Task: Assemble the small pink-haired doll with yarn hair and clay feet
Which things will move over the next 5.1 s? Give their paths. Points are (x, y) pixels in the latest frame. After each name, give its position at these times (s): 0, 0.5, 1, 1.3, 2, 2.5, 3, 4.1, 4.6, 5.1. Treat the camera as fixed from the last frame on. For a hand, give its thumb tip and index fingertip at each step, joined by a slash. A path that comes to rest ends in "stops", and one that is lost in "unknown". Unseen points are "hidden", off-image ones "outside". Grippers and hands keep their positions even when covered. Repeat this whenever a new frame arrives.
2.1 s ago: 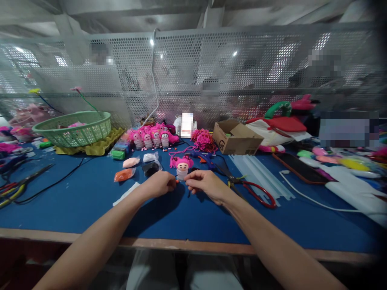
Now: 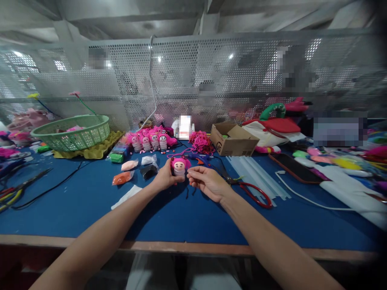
pink-haired doll with grey body and orange feet: (179, 168) (180, 167) (182, 170) (183, 170) (182, 170) (183, 171) (185, 173) (185, 175) (185, 175) (183, 172)
left hand: (184, 179)/(177, 161) (189, 178)/(180, 164) (190, 182)/(182, 164) (190, 183)/(183, 165) (190, 184)/(183, 165) (191, 184)/(183, 165) (194, 186)/(186, 168) (195, 185)/(187, 170) (195, 186)/(188, 171) (193, 179)/(185, 169)
right hand: (188, 172)/(189, 172) (191, 168)/(192, 170) (190, 167)/(191, 173) (190, 168)/(192, 175) (191, 166)/(192, 172) (191, 166)/(192, 171) (195, 167)/(193, 171) (195, 164)/(197, 170) (195, 163)/(195, 167) (195, 163)/(191, 165)

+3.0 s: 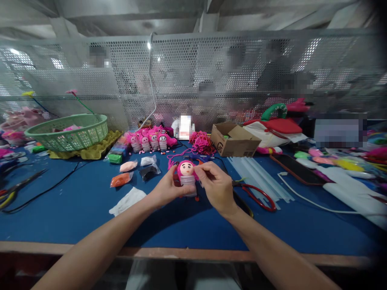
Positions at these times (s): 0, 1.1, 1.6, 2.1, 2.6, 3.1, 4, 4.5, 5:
left hand: (197, 189)/(187, 170) (197, 188)/(188, 172) (197, 189)/(189, 173) (195, 181)/(186, 171) (194, 181)/(184, 169) (194, 181)/(184, 169) (194, 181)/(185, 170) (194, 181)/(183, 170) (194, 186)/(184, 166)
right hand: (197, 169)/(196, 173) (197, 166)/(199, 172) (197, 165)/(196, 169) (198, 165)/(192, 166) (197, 168)/(189, 167) (195, 170)/(188, 166) (196, 171)/(187, 166) (196, 172)/(188, 169) (195, 172)/(196, 172)

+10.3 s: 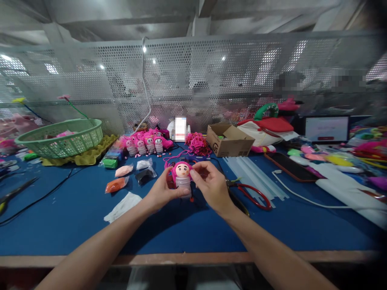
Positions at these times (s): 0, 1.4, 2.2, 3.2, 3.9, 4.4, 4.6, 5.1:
pink-haired doll with grey body and orange feet: (183, 176) (181, 175) (181, 175) (181, 175) (180, 174) (186, 170) stops
left hand: (191, 190)/(181, 170) (190, 188)/(181, 170) (190, 188)/(181, 170) (189, 188)/(181, 170) (186, 188)/(173, 160) (166, 202)/(168, 199) (167, 200)/(168, 200) (171, 187)/(169, 186)
right hand: (191, 172)/(193, 170) (191, 175)/(184, 170) (191, 175)/(184, 170) (193, 176)/(187, 172) (181, 181)/(180, 175) (186, 174)/(186, 170) stops

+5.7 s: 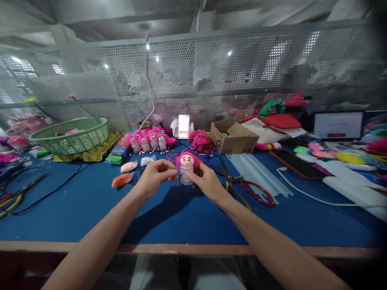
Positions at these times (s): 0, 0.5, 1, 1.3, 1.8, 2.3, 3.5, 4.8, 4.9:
left hand: (178, 172)/(173, 170) (176, 168)/(171, 164) (179, 170)/(174, 160) (181, 172)/(178, 160) (181, 173)/(181, 161) (180, 174)/(183, 161) (179, 167)/(173, 155) stops

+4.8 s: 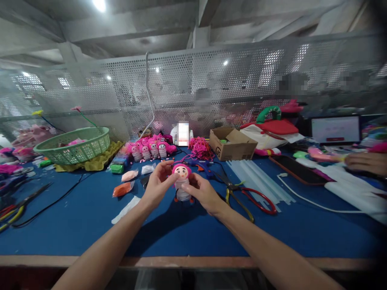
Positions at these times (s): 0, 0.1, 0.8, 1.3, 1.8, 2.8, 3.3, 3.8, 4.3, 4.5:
left hand: (179, 174)/(175, 164) (179, 174)/(174, 163) (181, 176)/(175, 163) (180, 175)/(175, 162) (192, 192)/(186, 175) (195, 195)/(190, 175) stops
right hand: (182, 186)/(181, 179) (182, 186)/(182, 180) (182, 185)/(182, 179) (182, 185)/(182, 178) (186, 179)/(186, 177) (192, 172)/(194, 172) stops

